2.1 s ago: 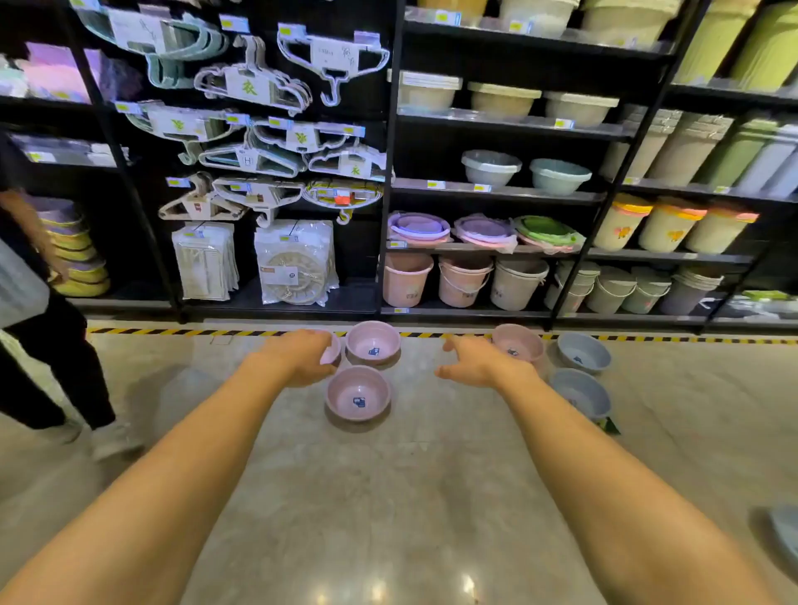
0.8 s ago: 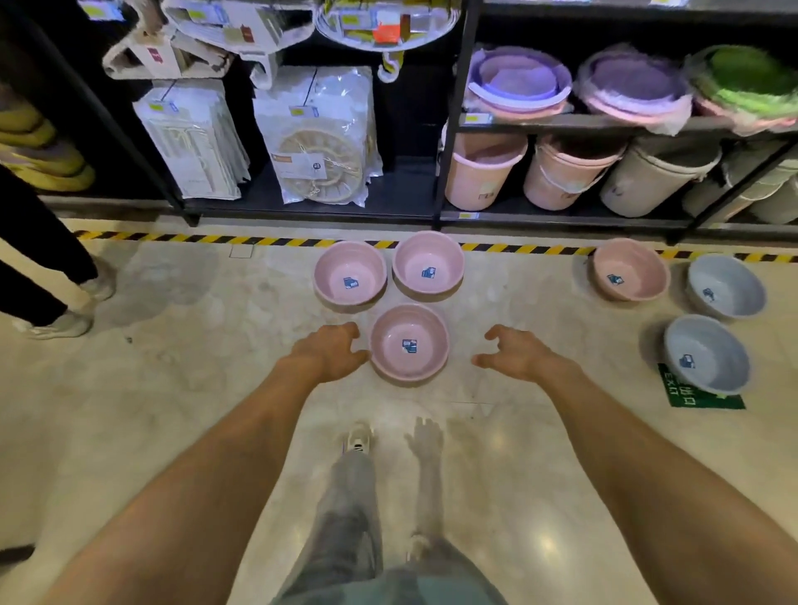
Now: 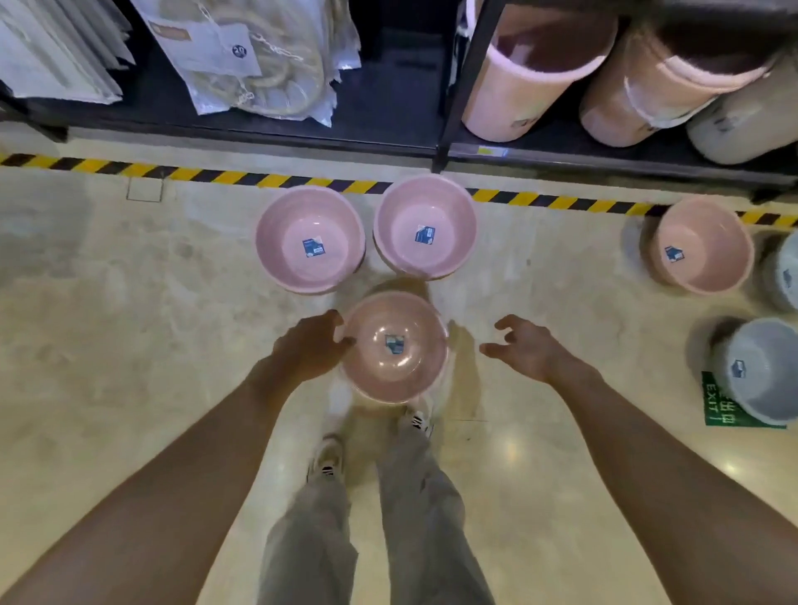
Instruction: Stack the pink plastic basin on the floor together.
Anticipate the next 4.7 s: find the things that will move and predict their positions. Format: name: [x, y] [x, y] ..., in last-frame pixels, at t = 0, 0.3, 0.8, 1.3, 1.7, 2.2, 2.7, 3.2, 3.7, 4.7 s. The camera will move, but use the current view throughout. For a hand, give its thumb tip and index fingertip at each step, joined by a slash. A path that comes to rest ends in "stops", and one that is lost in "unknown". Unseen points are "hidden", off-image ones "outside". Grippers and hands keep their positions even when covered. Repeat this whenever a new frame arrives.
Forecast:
pink plastic basin: [393, 347] [393, 347] [394, 345] [389, 326] [345, 280] [289, 218] [306, 228] [309, 236] [309, 236] [379, 190]
left hand: [356, 335]/[343, 320] [346, 319]/[333, 311] [346, 347]/[334, 346] [338, 329]/[327, 332] [281, 290]/[273, 291] [229, 227]/[215, 234] [254, 243]/[245, 246] [258, 251]/[251, 251] [258, 248]/[251, 250] [319, 171]/[313, 172]
right hand: [477, 345]/[495, 328] [449, 329]/[464, 320] [439, 352]/[451, 349] [441, 332]/[447, 336] [402, 269]/[421, 278] [352, 202]/[369, 207] [359, 216]/[364, 215] [356, 228]/[365, 223] [357, 231]/[368, 222] [445, 213]/[452, 219]

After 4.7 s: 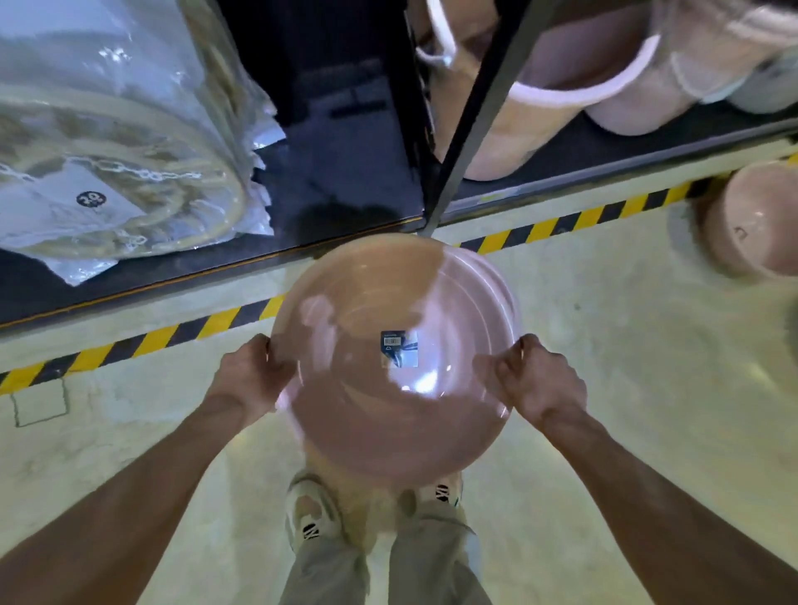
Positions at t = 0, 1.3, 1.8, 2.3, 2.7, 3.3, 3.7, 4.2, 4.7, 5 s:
pink plastic basin: [395, 358] [450, 322] [453, 324] [598, 322] outside outside outside outside [786, 215] [777, 218]
left hand: [290, 364]/[279, 365] [383, 312]/[374, 318] [394, 321]/[381, 313] [522, 288]/[504, 280] [731, 255]/[725, 244] outside/[785, 211] outside outside/[797, 154] [742, 181]/[734, 166] [731, 187]/[723, 172]
right hand: [507, 357]/[519, 359] [518, 333]/[524, 339] [519, 349]/[530, 351] [675, 360]/[690, 379] outside outside outside outside outside outside

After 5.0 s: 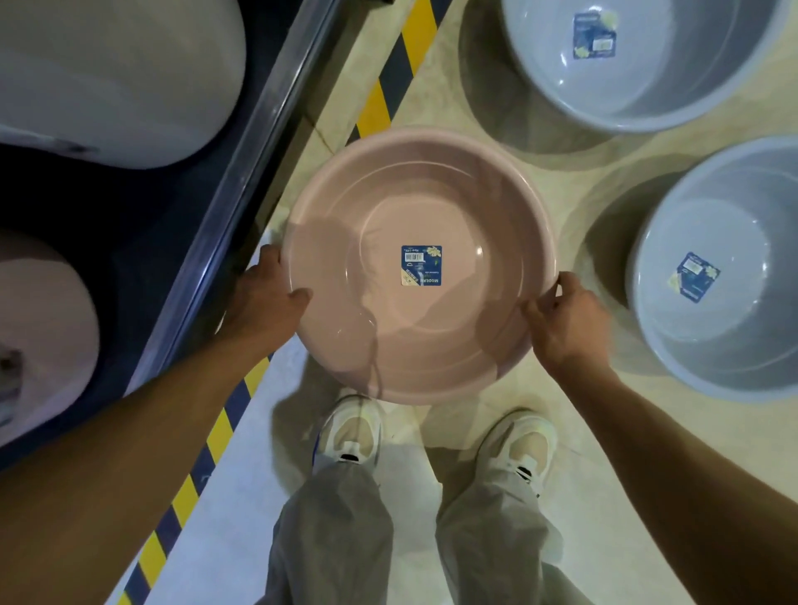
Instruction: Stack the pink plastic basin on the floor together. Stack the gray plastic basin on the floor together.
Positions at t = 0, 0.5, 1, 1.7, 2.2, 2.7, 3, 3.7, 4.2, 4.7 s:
gray plastic basin: [723, 268] [723, 268] [723, 268] [723, 268] [723, 268] [737, 276] [779, 265] hidden outside outside
left hand: [307, 292]/[282, 267] [303, 288]/[282, 259] [448, 235]/[429, 181] outside [769, 243]/[688, 199] [647, 257]/[609, 225] [664, 249]/[630, 221] unknown
right hand: [526, 296]/[543, 292] [526, 301]/[553, 282] [759, 284]/outside outside outside outside outside unknown

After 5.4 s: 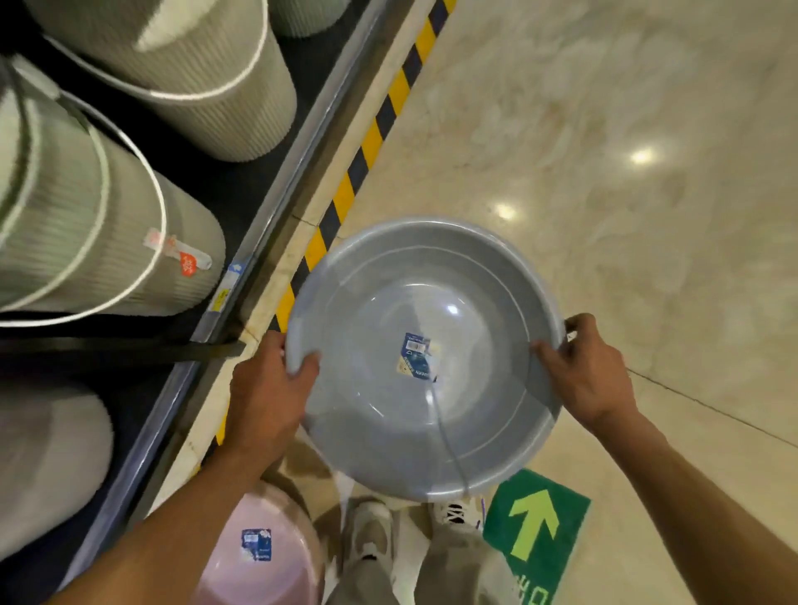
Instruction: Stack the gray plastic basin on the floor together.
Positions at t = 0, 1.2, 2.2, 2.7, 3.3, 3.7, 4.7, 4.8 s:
gray plastic basin: [425, 358] outside outside outside outside outside outside outside
left hand: [318, 350]/[298, 357] outside outside outside outside outside outside outside
right hand: [534, 338]/[560, 332] outside outside outside outside outside outside outside

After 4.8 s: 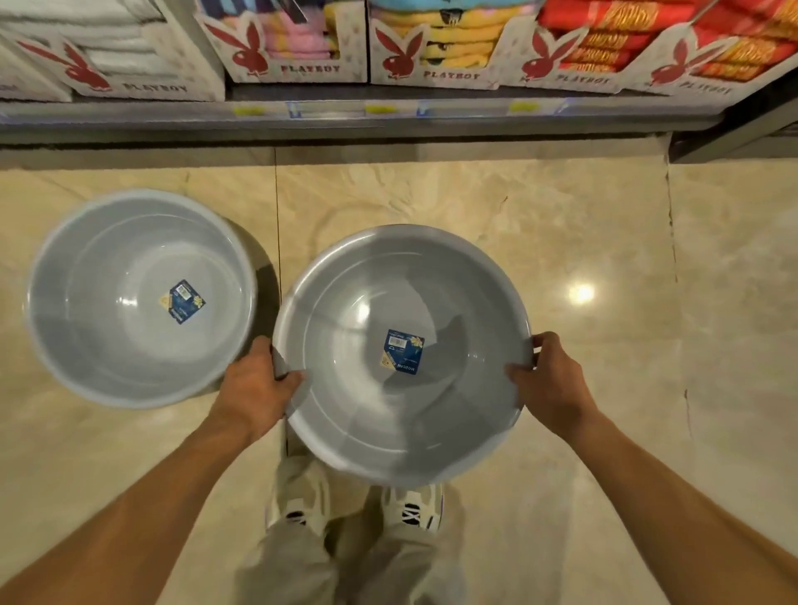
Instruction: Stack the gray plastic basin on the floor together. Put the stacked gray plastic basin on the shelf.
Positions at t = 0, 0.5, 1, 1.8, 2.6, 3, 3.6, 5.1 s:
gray plastic basin: [401, 354] [400, 340] [342, 323] [24, 317] [129, 294] [145, 295] outside hidden
left hand: [304, 372]/[280, 363] [309, 357]/[294, 344] [222, 366]/[200, 347] outside [65, 380]/[40, 386] [93, 380]/[69, 379] outside unknown
right hand: [516, 366]/[525, 352] [494, 351]/[502, 345] [453, 303]/[476, 294] [131, 228]/[155, 228] [207, 229]/[224, 217] [217, 242]/[224, 224] outside unknown

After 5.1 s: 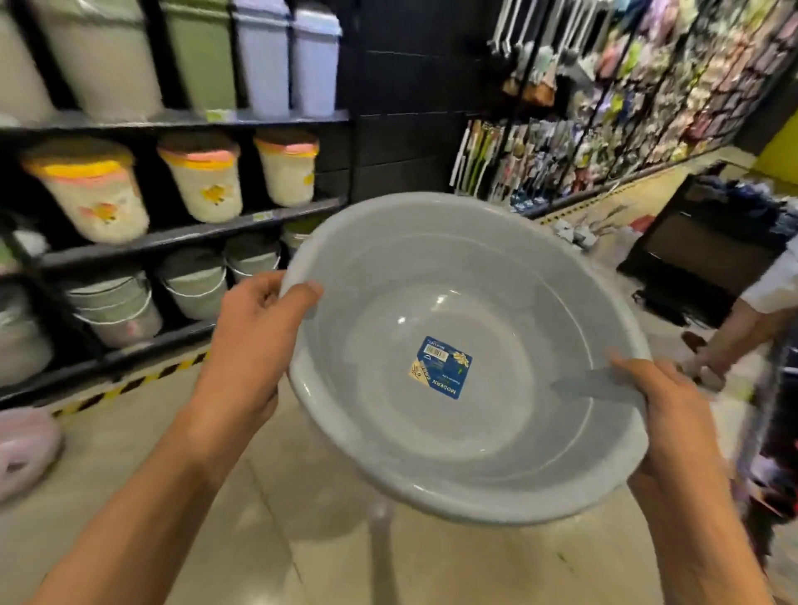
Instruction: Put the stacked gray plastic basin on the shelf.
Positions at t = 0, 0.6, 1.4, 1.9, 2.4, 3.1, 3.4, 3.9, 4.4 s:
gray plastic basin: [465, 355] outside outside outside outside outside outside outside outside
left hand: [315, 284]/[321, 282] outside outside outside outside outside outside outside outside
right hand: [609, 361]/[602, 357] [151, 208]/[135, 198] outside outside outside outside [14, 400]/[11, 395] [26, 402]/[18, 395] [29, 407]/[24, 400]

